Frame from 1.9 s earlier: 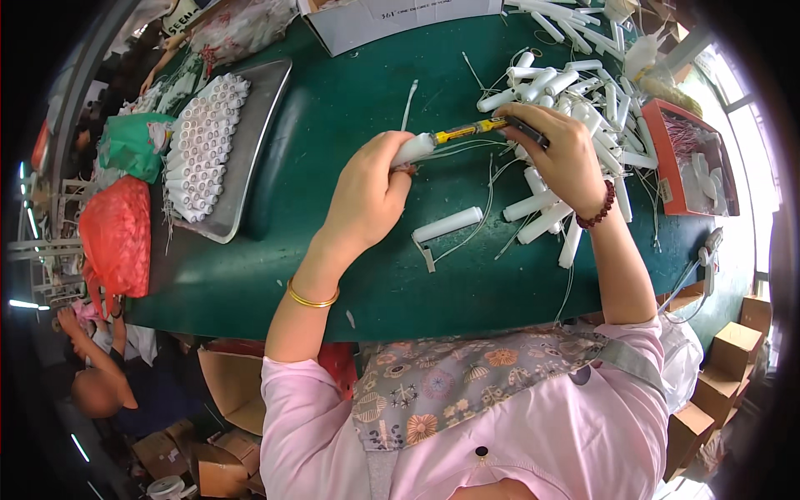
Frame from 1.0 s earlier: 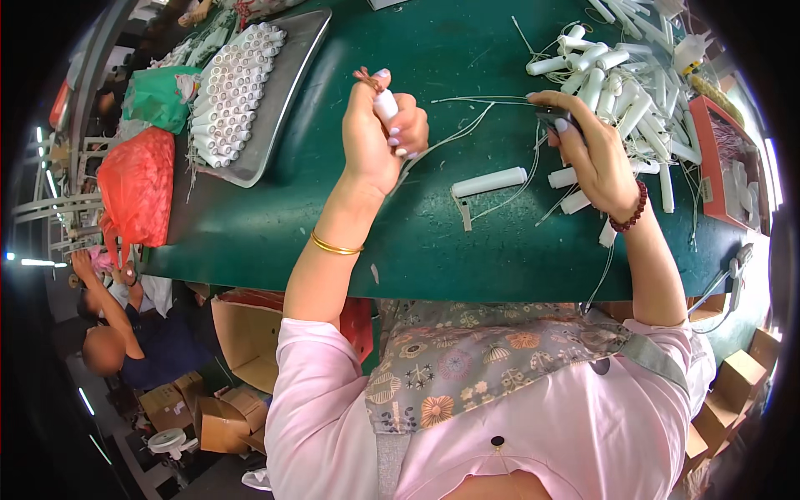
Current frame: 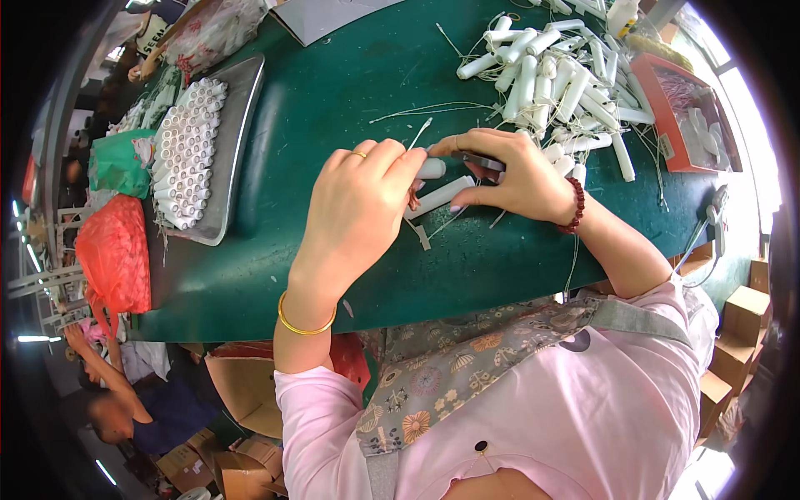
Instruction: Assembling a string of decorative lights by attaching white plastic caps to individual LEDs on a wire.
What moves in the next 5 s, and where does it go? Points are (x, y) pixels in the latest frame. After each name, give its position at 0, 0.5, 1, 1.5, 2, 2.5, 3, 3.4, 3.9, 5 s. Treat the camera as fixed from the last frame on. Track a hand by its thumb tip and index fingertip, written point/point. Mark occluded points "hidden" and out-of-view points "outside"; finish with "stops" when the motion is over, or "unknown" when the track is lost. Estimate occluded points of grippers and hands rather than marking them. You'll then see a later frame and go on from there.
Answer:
yellow battery stick: hidden hidden (394, 193) (363, 218) (428, 126) (473, 83) (508, 41) (507, 30) (450, 107) (430, 156)
small black remote control: (482, 161) (475, 171) (448, 174) (413, 205) (477, 137) (514, 107) (546, 75) (549, 69) (510, 104) (457, 178)
white candle tube with LED wire: (426, 169) (431, 169) (292, 130) (178, 174) (206, 216) (198, 220) stops
white candle tube with LED wire: (440, 196) (440, 196) (440, 196) (440, 196) (440, 196) (440, 196) (440, 196) (414, 173) (377, 142) (409, 164)
left hand: (401, 184)/(420, 158) (412, 173)/(430, 158) (328, 126)/(315, 98) (190, 150)/(196, 145) (201, 201)/(183, 210) (196, 223)/(177, 220) (179, 188)/(158, 186) (448, 178)/(444, 161) (364, 164)/(359, 147) (415, 173)/(408, 153)
right hand: (457, 202)/(439, 152) (456, 192)/(453, 166) (434, 200)/(411, 156) (406, 235)/(377, 206) (455, 167)/(427, 145) (486, 122)/(476, 119) (508, 85)/(496, 86) (515, 72)/(501, 76) (505, 101)/(485, 83) (478, 156)/(432, 131)

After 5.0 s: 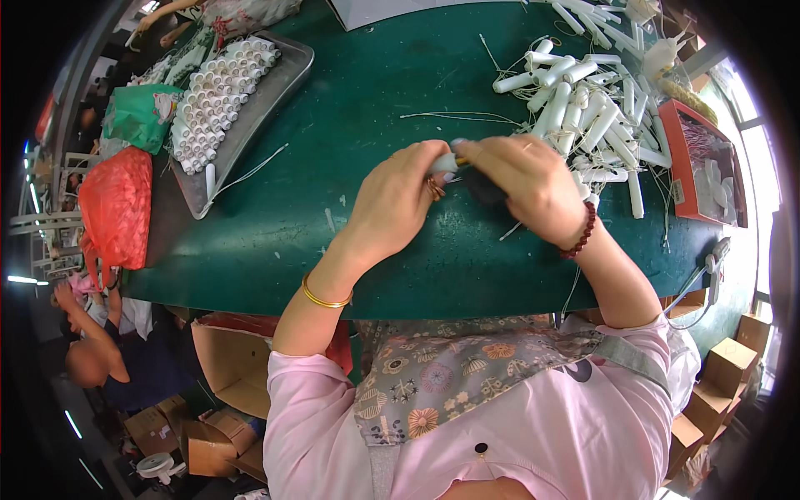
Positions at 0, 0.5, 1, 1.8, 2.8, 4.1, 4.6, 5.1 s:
yellow battery stick: (460, 160) hidden hidden hidden (431, 272) (436, 248) (645, 57) (600, 54)
small black remote control: (482, 186) (493, 165) (522, 129) (514, 144) (477, 239) (485, 228) (643, 92) (612, 97)
white candle tube with LED wire: (439, 164) (343, 158) (332, 158) (394, 157) (395, 134) (217, 169) stops
left hand: (442, 173)/(438, 154) (343, 121)/(347, 177) (324, 122)/(332, 176) (407, 151)/(389, 171) (402, 146)/(415, 116) (218, 220)/(204, 184) (578, 266)/(600, 238) (460, 208)/(480, 187)
right hand: (505, 169)/(468, 137) (489, 164)/(466, 143) (525, 120)/(498, 106) (482, 166)/(472, 138) (466, 259)/(454, 240) (470, 249)/(463, 233) (632, 74)/(611, 68) (588, 85)/(571, 86)

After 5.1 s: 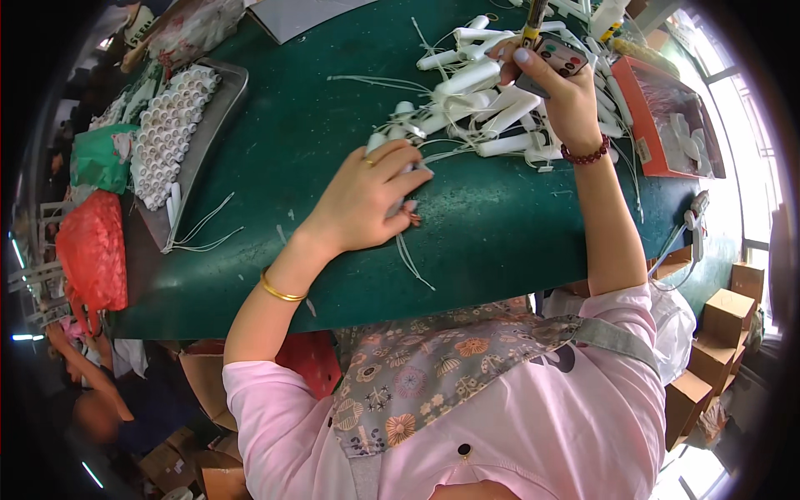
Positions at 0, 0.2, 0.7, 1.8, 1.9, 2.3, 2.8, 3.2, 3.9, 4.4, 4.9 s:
yellow battery stick: (535, 18) (515, 29) (484, 58) (411, 124) (408, 130) (389, 168) hidden hidden hidden (418, 159) (368, 256)
small black remote control: (554, 61) (538, 71) (519, 86) (474, 128) (468, 134) (422, 194) (445, 162) (438, 171) (431, 175) (458, 150) (415, 237)
white candle tube with LED wire: (376, 144) (364, 139) (342, 163) (347, 148) (350, 151) (353, 177) (251, 185) (256, 195) (382, 196) (336, 185) (246, 143)
white candle tube with LED wire: hidden (368, 195) (382, 207) stops
white candle tube with LED wire: (401, 120) (373, 116) (371, 134) stops
left hand: (408, 205)/(426, 179) (374, 199)/(387, 172) (348, 174)/(331, 171) (348, 163)/(356, 128) (355, 165)/(364, 130) (373, 173)/(367, 160) (245, 147)/(271, 201) (256, 153)/(275, 211) (367, 202)/(372, 191) (317, 203)/(327, 187) (250, 137)/(295, 135)
right hand: (525, 53)/(507, 58) (504, 67)/(489, 74) (481, 94)/(474, 96) (459, 124)/(445, 104) (463, 125)/(447, 104) (432, 172)/(395, 146) (440, 163)/(409, 146) (434, 170)/(409, 158) (412, 214)/(395, 167) (451, 166)/(447, 146) (409, 271)/(392, 251)

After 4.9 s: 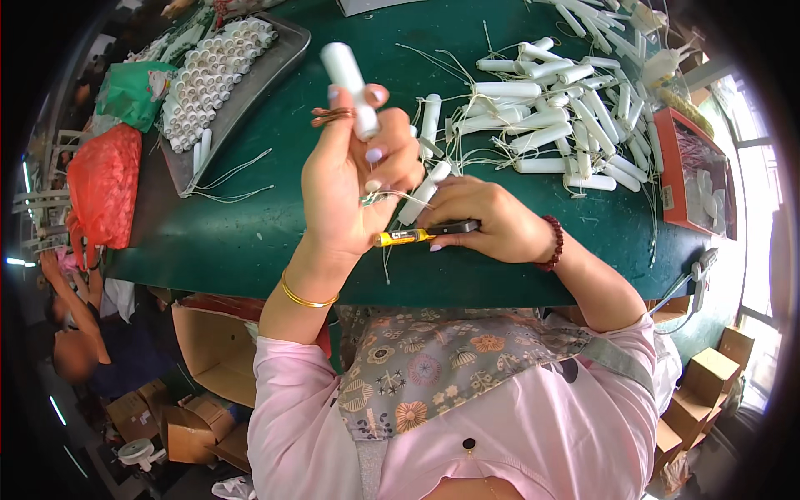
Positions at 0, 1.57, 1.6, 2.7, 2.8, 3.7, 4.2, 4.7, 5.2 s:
yellow battery stick: (404, 236) (467, 137) (470, 134) (464, 119) (471, 115) hidden hidden hidden hidden
small black remote control: (452, 227) (503, 158) (504, 154) (522, 133) (526, 130) (487, 150) (490, 176) (492, 155) (474, 172)
white candle tube with LED wire: (350, 90) (206, 150) stops
white candle tube with LED wire: hidden (408, 148) (407, 148) (418, 140) (419, 137) (362, 138) (360, 133) (404, 147) (467, 184)
left hand: (327, 92)/(374, 102) (407, 156)/(384, 140) (408, 158)/(384, 144) (430, 158)/(423, 144) (426, 153)/(422, 141) (358, 96)/(354, 159) (375, 102)/(359, 160) (417, 163)/(397, 149) (414, 179)/(428, 163)
right hand: (440, 259)/(428, 236) (471, 175)/(461, 162) (473, 169)/(462, 158) (515, 125)/(500, 105) (519, 124)/(503, 103) (488, 157)/(467, 130) (481, 173)/(464, 158) (466, 182)/(455, 128) (452, 204)/(452, 156)

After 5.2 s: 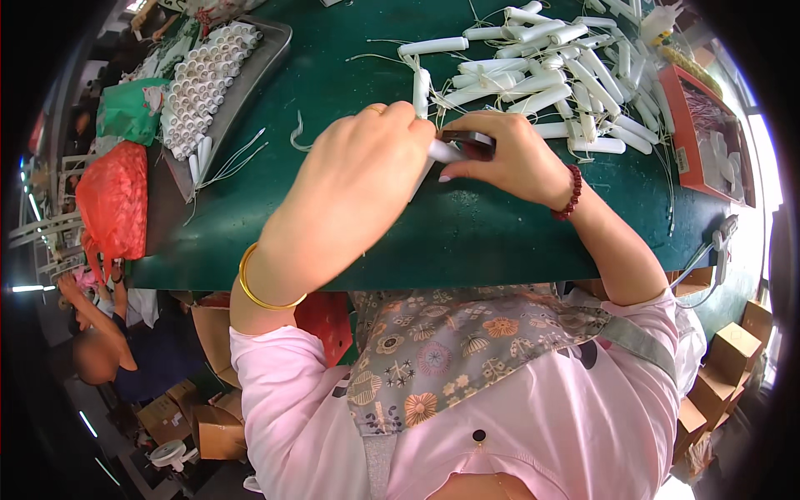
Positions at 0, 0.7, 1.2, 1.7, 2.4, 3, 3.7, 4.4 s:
yellow battery stick: hidden (452, 177) (426, 254) (428, 245) (417, 248) (483, 67) (463, 91) (382, 91)
small black remote control: (470, 142) (488, 168) (448, 236) (452, 231) (442, 233) (530, 87) (527, 108) (563, 79)
white candle tube with LED wire: (444, 151) (299, 43) (220, 75) (212, 139) (207, 143) stops
white candle tube with LED wire: (421, 169) (421, 169) (421, 169) (421, 169) (421, 169) (370, 124) (421, 114) (382, 128)
left hand: (400, 155)/(414, 137) (310, 86)/(348, 69) (233, 107)/(258, 93) (199, 140)/(197, 152) (223, 125)/(224, 114) (359, 146)/(347, 135) (426, 128)/(429, 107) (315, 89)/(392, 145)
right hand: (450, 178)/(445, 129) (456, 205)/(441, 179) (437, 262)/(407, 241) (448, 253)/(433, 241) (437, 254)/(428, 243) (495, 92)/(465, 89) (499, 98)/(490, 80) (543, 57)/(509, 43)

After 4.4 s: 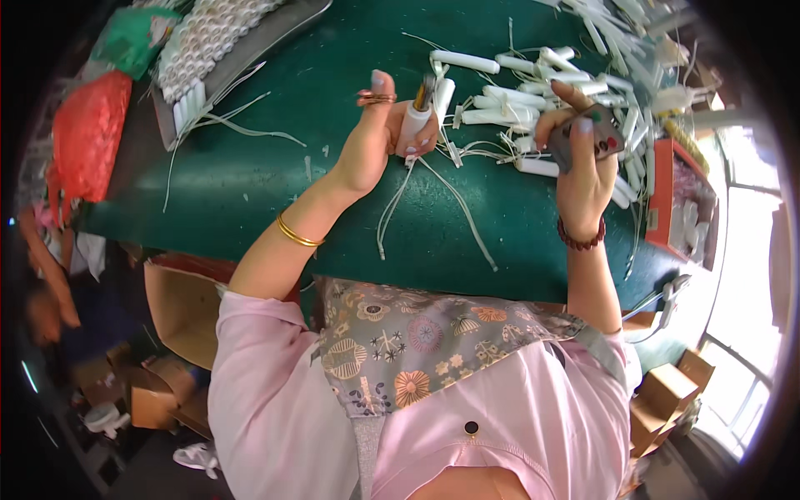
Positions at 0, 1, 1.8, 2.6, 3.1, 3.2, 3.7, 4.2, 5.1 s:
yellow battery stick: (424, 94) hidden hidden hidden hidden hidden hidden hidden (426, 172)
small black remote control: (586, 137) (551, 344) (576, 183) (486, 167) (497, 149) (495, 151) (493, 150) (480, 166) (483, 184)
white candle tube with LED wire: (414, 129) (375, 115) (396, 121) (384, 119) (288, 87) (276, 89) (448, 141) (455, 157) (391, 56)
left hand: (363, 70)/(413, 145) (345, 56)/(376, 132) (410, 79)/(384, 140) (394, 86)/(366, 135) (271, 60)/(294, 107) (250, 66)/(283, 105) (422, 155)/(442, 134) (426, 156)/(444, 144) (390, 47)/(393, 42)
right hand: (579, 117)/(550, 90) (549, 374)/(525, 317) (572, 182)/(546, 152) (475, 161)/(460, 149) (479, 146)/(466, 129) (478, 147)/(467, 133) (464, 153)/(454, 133) (452, 183)/(453, 151) (455, 204)/(447, 190)

